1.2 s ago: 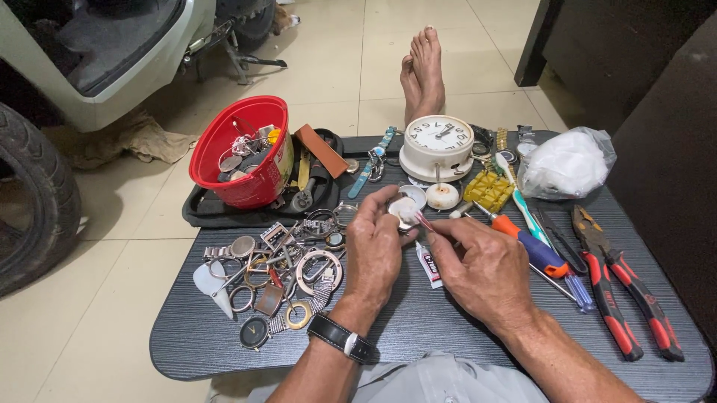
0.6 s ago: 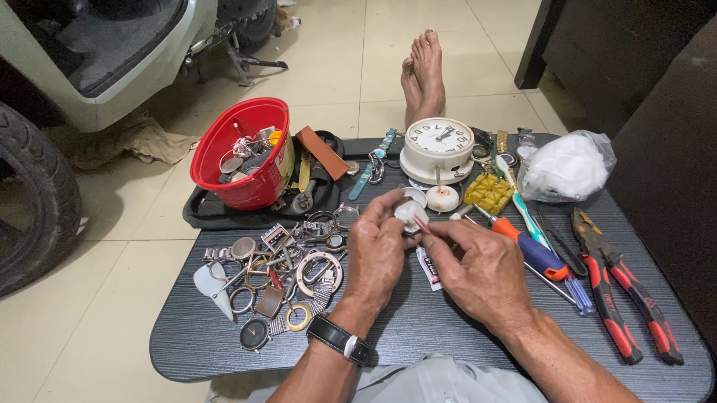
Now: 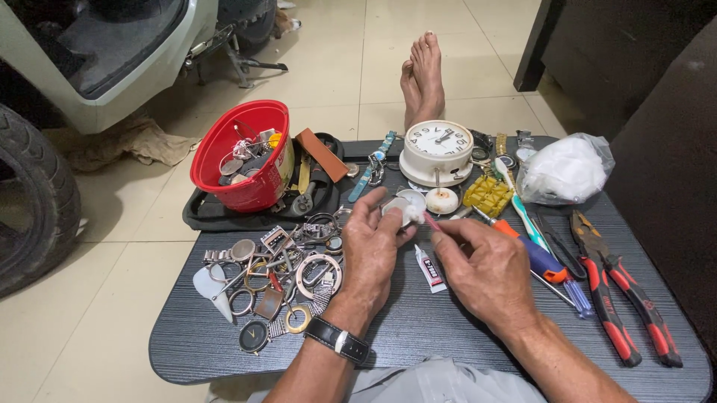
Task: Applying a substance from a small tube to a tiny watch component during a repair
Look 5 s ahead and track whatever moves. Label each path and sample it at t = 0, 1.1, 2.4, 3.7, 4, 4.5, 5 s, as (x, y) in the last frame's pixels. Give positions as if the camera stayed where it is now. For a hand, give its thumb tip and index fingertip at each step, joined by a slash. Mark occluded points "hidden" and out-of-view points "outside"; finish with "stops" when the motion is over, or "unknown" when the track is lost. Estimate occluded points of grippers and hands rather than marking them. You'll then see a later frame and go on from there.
left hand: (394, 214)/(382, 192) (406, 219)/(398, 191) (400, 208)/(390, 193) (391, 204)/(385, 192) (396, 208)/(386, 193) (390, 214)/(394, 191) (394, 218)/(401, 189)
right hand: (438, 236)/(435, 231) (445, 238)/(444, 229) (427, 244)/(426, 233) (432, 249)/(430, 233) (424, 242)/(425, 230) stops

